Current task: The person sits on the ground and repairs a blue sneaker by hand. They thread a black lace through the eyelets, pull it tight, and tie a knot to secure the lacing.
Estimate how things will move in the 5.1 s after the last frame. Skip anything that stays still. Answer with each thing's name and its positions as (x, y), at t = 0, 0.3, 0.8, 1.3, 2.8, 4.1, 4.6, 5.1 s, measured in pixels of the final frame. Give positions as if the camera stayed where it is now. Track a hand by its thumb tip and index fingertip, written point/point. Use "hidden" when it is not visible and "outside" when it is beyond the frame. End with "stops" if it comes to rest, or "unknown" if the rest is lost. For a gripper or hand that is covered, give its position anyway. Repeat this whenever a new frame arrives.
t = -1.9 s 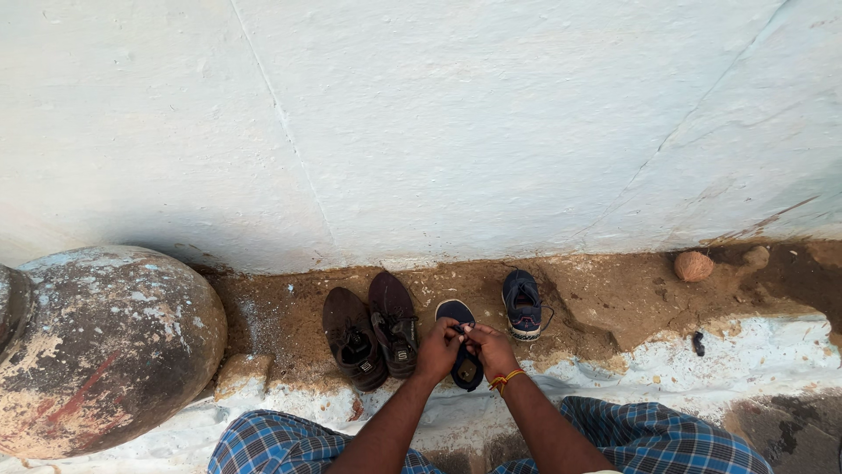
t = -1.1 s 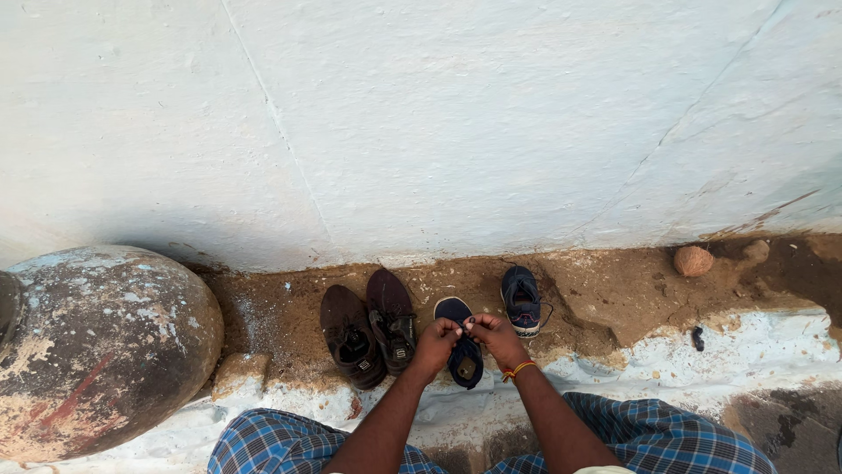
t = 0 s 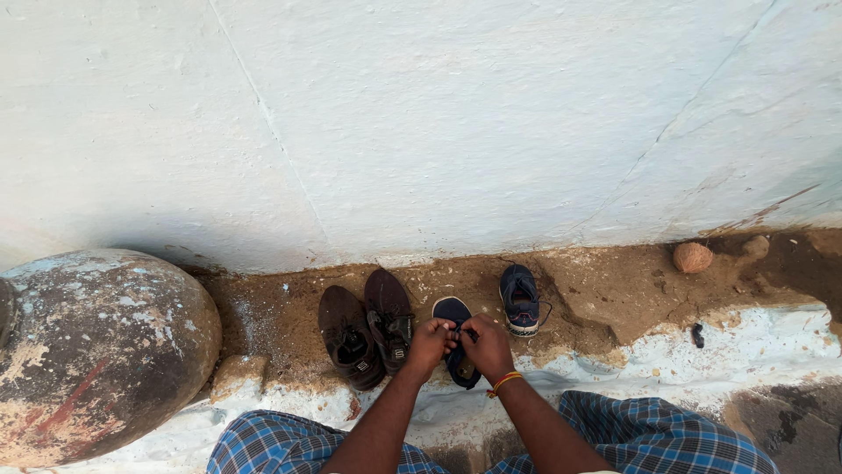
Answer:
left hand: (448, 323)/(456, 327) (457, 332)/(460, 331) (431, 326)/(429, 327) (424, 327)/(422, 330) (442, 334)/(442, 332) (443, 335)/(447, 345) (446, 330)/(441, 331) (452, 329)/(457, 327)
right hand: (462, 332)/(465, 328) (462, 331)/(463, 327) (475, 327)/(478, 326) (484, 329)/(487, 330) (471, 339)/(474, 338) (476, 322)/(472, 328) (468, 320)/(466, 318) (467, 321)/(465, 318)

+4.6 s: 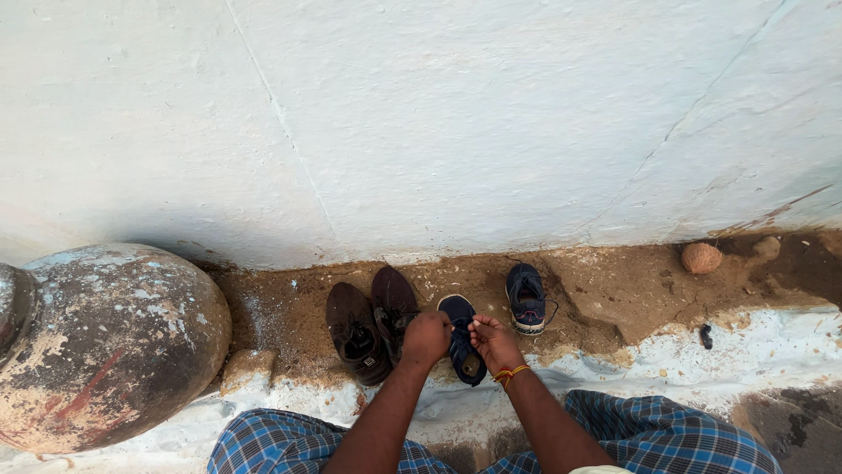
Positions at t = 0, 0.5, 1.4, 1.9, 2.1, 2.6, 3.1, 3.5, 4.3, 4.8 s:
left hand: (453, 327)/(448, 328) (459, 326)/(464, 324) (453, 316)/(457, 303) (462, 328)/(467, 322) (466, 333)/(467, 327) (464, 328)/(464, 324) (464, 332)/(463, 327) (462, 326)/(466, 321) (456, 330)/(454, 330) (452, 329)/(451, 330)

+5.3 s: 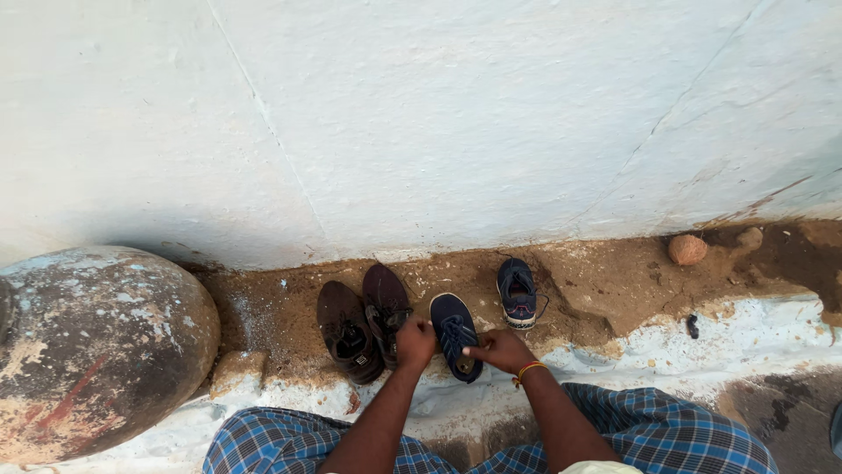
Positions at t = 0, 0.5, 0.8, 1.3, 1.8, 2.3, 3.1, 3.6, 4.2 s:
navy blue sneaker: (455, 337) (449, 324) (435, 298) (424, 292) (427, 296) (423, 309) stops
navy blue sneaker: (517, 292) (517, 292) (517, 292) (517, 292) (514, 279) (501, 277) (413, 275) (457, 348) (431, 333)
black shoelace: (520, 283) (520, 283) (520, 283) (520, 283) (516, 268) (503, 266) (418, 261) (465, 316) (539, 268)
left hand: (431, 319)/(426, 321) (454, 340)/(439, 344) (440, 319)/(427, 323) (436, 320)/(410, 306) (447, 326)/(432, 306) (469, 317)/(456, 309) (427, 309)/(383, 268) (466, 372)/(435, 326) (435, 349)/(401, 312)
right hand: (467, 350)/(487, 346) (464, 338)/(478, 343) (452, 313)/(462, 319) (447, 304)/(448, 301) (512, 310)/(512, 295) (501, 299)/(505, 292) (458, 340)/(446, 325) (477, 316)/(475, 308) (619, 235)/(611, 230)

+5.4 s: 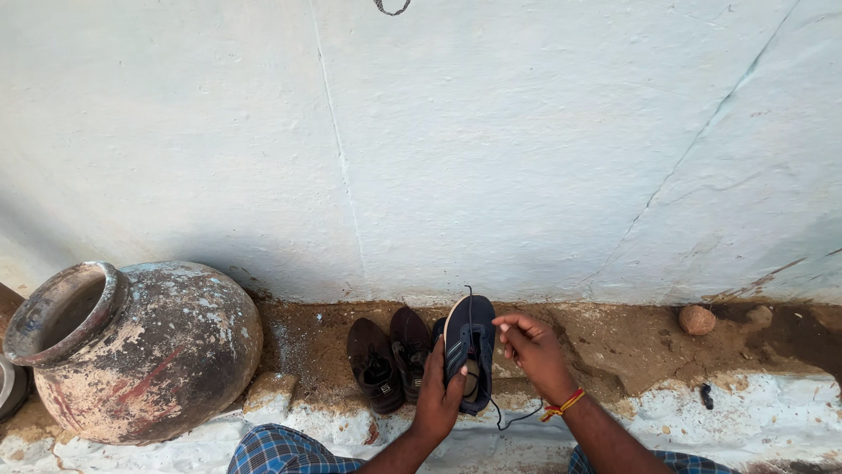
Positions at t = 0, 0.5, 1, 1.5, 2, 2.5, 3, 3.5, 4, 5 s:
navy blue sneaker: (470, 352) (476, 349) (464, 344) (455, 340) (450, 333) (461, 332) (485, 336) (490, 343) (468, 345) (485, 353)
black shoelace: (504, 419) (470, 307) (512, 298) (591, 310) (540, 316) hidden hidden hidden (571, 358) (571, 358)
left hand: (462, 369)/(442, 337) (471, 371)/(447, 336) (459, 360)/(436, 333) (453, 355)/(427, 332) (447, 347)/(420, 327) (458, 348)/(433, 324) (471, 359)/(473, 341) (487, 348)/(486, 362) (480, 347)/(467, 353) (490, 355)/(485, 348)
right hand: (504, 327)/(494, 320) (478, 337)/(488, 336) (525, 299)/(525, 303) (631, 271)/(631, 278) (599, 260)/(599, 260) (474, 342)/(482, 336) (502, 345)/(501, 337) (492, 368)/(488, 360) (484, 376)/(480, 361) (510, 337)/(505, 332)

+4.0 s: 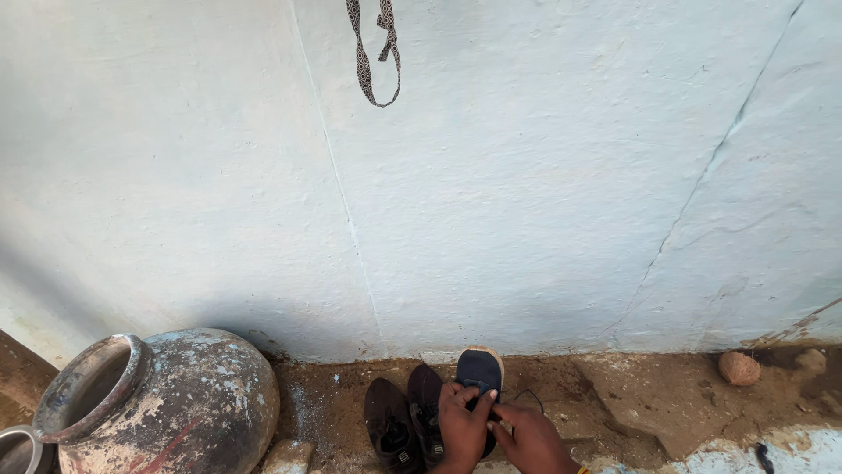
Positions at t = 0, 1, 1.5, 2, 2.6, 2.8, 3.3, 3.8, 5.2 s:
navy blue sneaker: (479, 391) (497, 400) (499, 387) (494, 387) (493, 384) (494, 384) (494, 389) (495, 389) (504, 385)
left hand: (491, 394)/(480, 399) (502, 402)/(498, 394) (506, 391)/(505, 379) (504, 394)/(504, 381) (503, 395)/(500, 375) (505, 396)/(501, 374) (496, 386)/(501, 380) (499, 387)/(502, 382) (469, 368)/(466, 369)
right hand: (495, 424)/(492, 408) (521, 383)/(517, 377) (520, 374)/(516, 369) (511, 388)/(515, 377) (511, 386)/(515, 378) (512, 387)/(514, 377) (511, 381)/(510, 375) (511, 380)/(511, 376) (521, 373)/(526, 346)

